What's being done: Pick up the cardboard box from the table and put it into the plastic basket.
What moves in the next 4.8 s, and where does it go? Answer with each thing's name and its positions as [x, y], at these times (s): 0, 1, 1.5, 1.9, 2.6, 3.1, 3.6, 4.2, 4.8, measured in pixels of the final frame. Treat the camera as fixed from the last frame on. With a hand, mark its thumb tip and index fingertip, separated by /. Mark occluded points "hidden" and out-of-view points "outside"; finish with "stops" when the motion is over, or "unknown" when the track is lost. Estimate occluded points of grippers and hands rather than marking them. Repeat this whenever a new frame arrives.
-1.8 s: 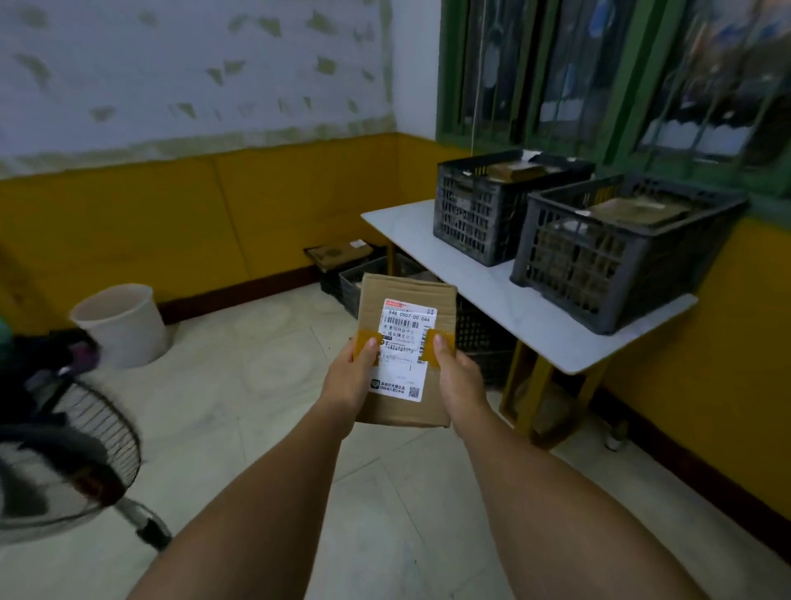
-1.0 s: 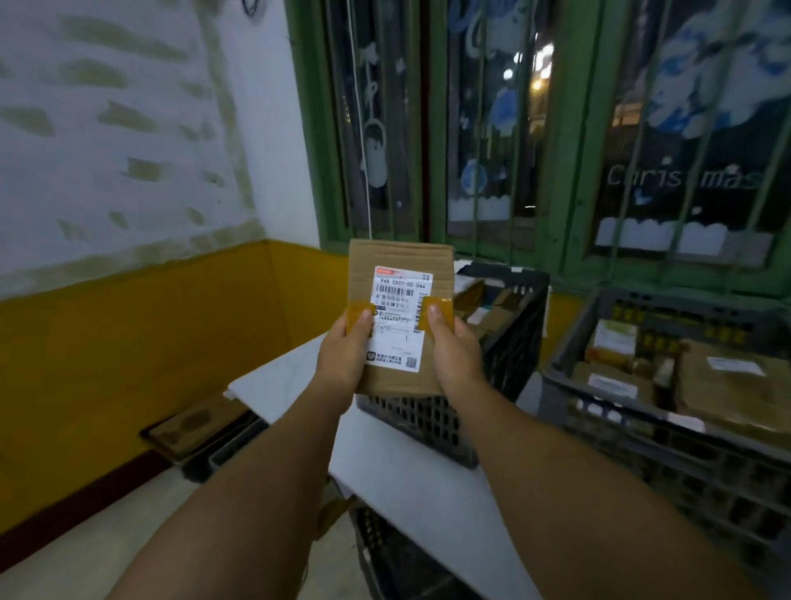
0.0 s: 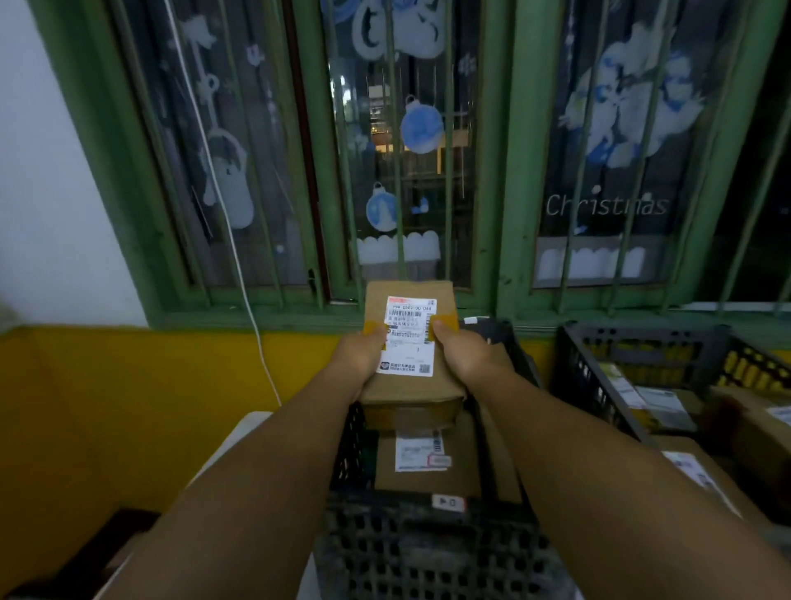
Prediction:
small cardboard box with orange tape and red-marked white label: [410, 350] [456, 333] [465, 339] [471, 329] [459, 348] [459, 344] [466, 334] [465, 338] [465, 351]
left hand: [383, 323]/[380, 344] [440, 326]/[446, 321] [452, 325]/[458, 322] [453, 315]/[461, 316] [439, 334]/[435, 341] [431, 355]/[437, 353] [449, 321]/[462, 348] [457, 323]/[460, 346] [453, 326]/[459, 342]
right hand: [438, 317]/[440, 339] [477, 317]/[470, 327] [487, 321]/[482, 325] [490, 313]/[487, 312] [471, 328]/[478, 322] [476, 323]/[482, 329] [471, 324]/[477, 328] [483, 336]/[501, 334] [484, 353]/[493, 337]

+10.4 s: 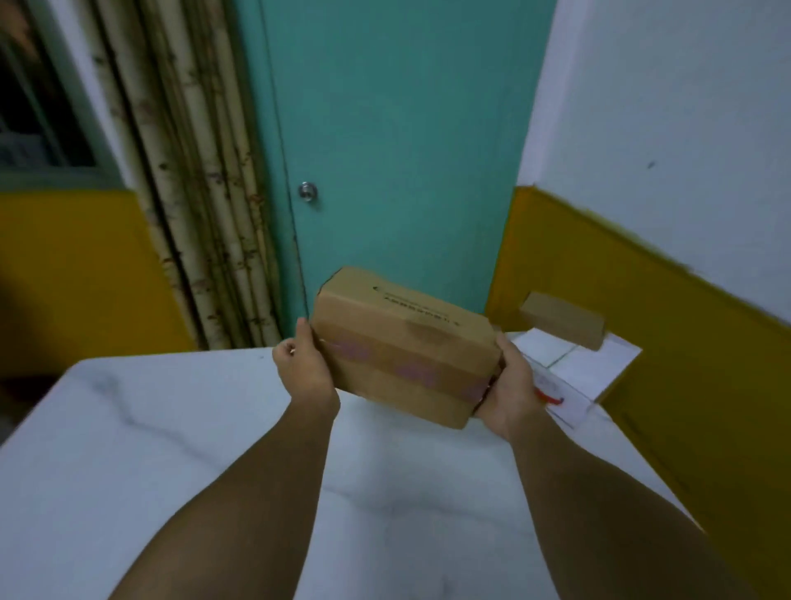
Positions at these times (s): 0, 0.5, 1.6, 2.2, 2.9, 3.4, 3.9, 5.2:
BABI cardboard box with yellow tape stripe: [405, 348] [264, 360] [256, 319] [273, 322] [251, 336] [245, 318] [230, 347] [205, 323]
left hand: [296, 324]/[308, 340] [69, 311]/[134, 329] [178, 280]/[216, 288] [225, 307]/[229, 290] [185, 310]/[216, 288] [174, 297]/[169, 306] [145, 321]/[165, 329] [79, 332]/[133, 332]
right hand: [491, 333]/[466, 339] [362, 319]/[320, 345] [297, 286]/[287, 305] [328, 293]/[314, 308] [371, 291]/[327, 315] [297, 298]/[278, 309] [332, 285]/[282, 309] [273, 297]/[230, 325]

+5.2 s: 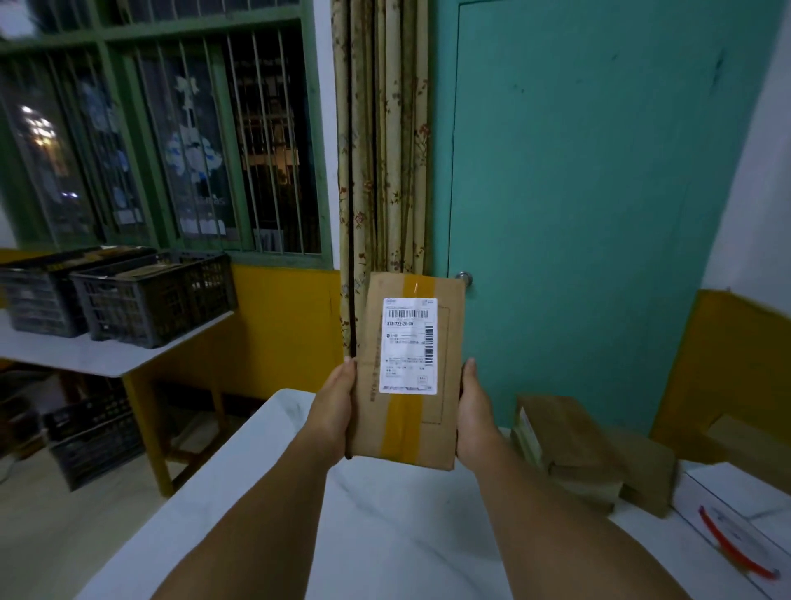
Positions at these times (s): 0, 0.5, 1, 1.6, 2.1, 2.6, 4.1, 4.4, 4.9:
BABI cardboard box with yellow tape stripe: [408, 369] [334, 385] [103, 406] outside outside outside [118, 265] [103, 253] hidden
left hand: [350, 355]/[371, 363] [300, 370]/[302, 373] [22, 404]/[73, 400] outside outside outside [105, 261]/[114, 263] [115, 248]/[125, 245] [137, 283]/[163, 273]
right hand: [465, 358]/[430, 373] [386, 366]/[358, 378] [162, 366]/[152, 386] outside outside outside [119, 258]/[137, 258] [117, 251]/[136, 253] [143, 290]/[157, 303]

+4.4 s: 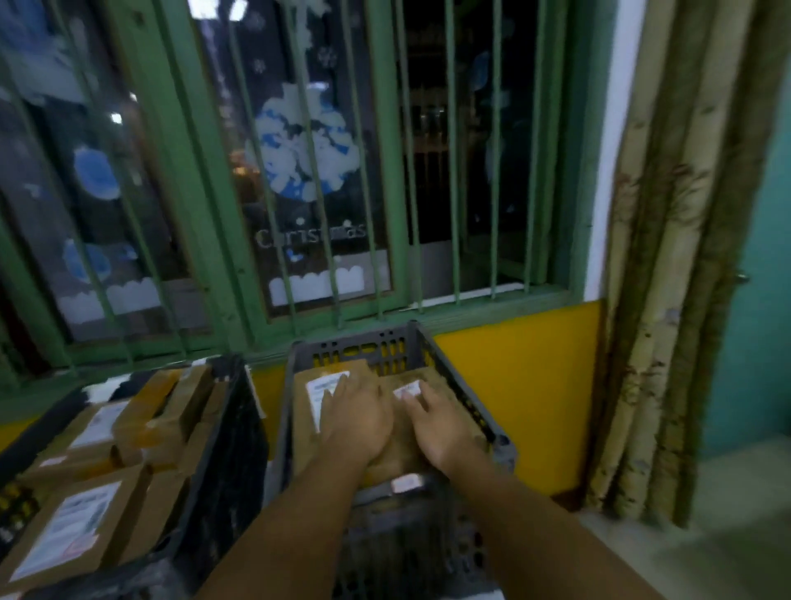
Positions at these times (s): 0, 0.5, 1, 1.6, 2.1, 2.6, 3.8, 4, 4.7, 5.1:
left hand: [386, 387]/[371, 369] outside unknown
right hand: [405, 393]/[418, 381] outside unknown

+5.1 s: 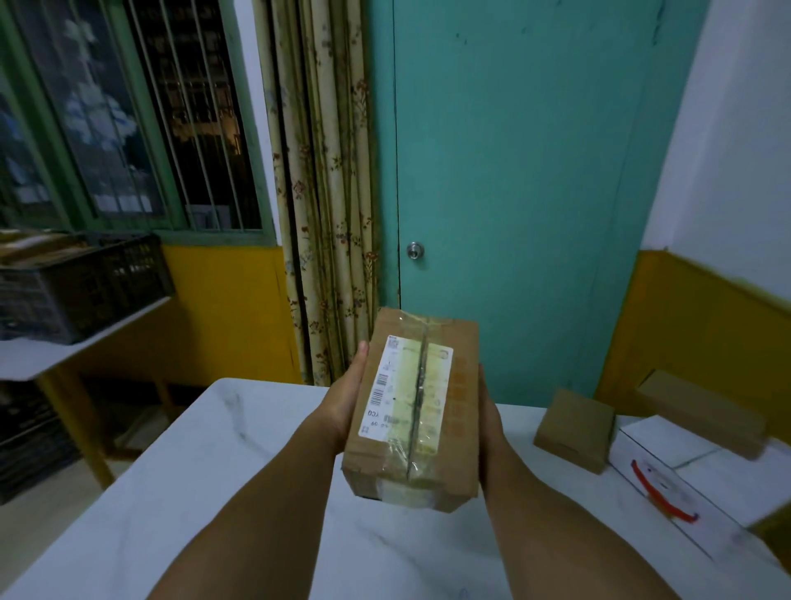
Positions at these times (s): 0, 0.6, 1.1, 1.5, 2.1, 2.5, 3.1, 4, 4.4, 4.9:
cardboard box with clear greenish tape over its label: [414, 408] [416, 423] [413, 421] [397, 398] [389, 366] [388, 363] [368, 335] [86, 459] outside outside
left hand: [371, 342]/[403, 369] [369, 364]/[407, 427] [371, 379]/[386, 407] [348, 360]/[374, 408] [319, 343]/[322, 331] [304, 344]/[329, 345] [314, 315]/[333, 304] outside/[5, 487] outside outside
right hand: [473, 367]/[430, 377] [475, 368]/[433, 384] [454, 342]/[425, 364] [450, 304]/[419, 327] [473, 313]/[422, 345] [460, 347]/[454, 322] [422, 328]/[388, 343] [139, 416]/[96, 454] outside outside

